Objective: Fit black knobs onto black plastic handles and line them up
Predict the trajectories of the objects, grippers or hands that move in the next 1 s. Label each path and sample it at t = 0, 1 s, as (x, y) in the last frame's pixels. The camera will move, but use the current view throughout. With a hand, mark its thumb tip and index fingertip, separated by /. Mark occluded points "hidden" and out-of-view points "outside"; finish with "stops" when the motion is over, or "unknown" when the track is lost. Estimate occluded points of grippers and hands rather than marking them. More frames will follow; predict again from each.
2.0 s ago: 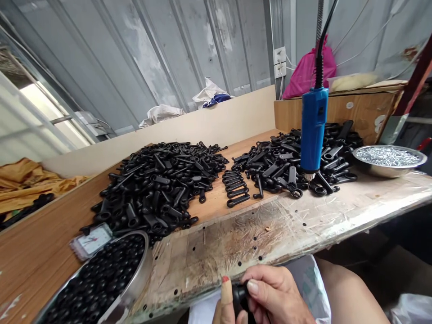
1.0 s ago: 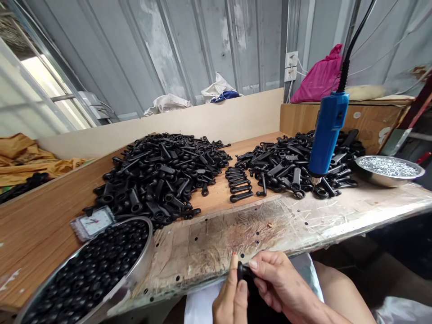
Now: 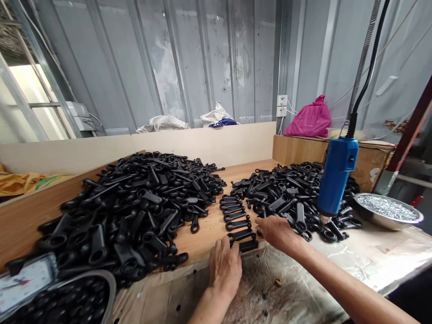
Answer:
black plastic handle with knob: (262, 221) (246, 256)
right hand: (258, 227)/(259, 229) (258, 262)/(251, 255)

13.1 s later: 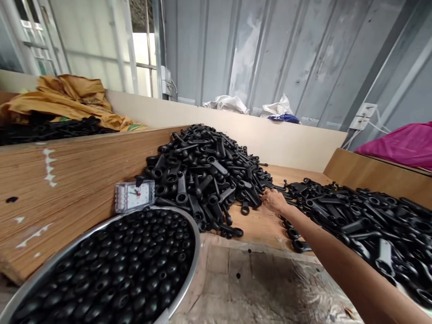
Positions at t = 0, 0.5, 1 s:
black plastic handle: (266, 191) (255, 231) hidden
right hand: (260, 202)/(260, 198) (274, 250)/(260, 246) outside

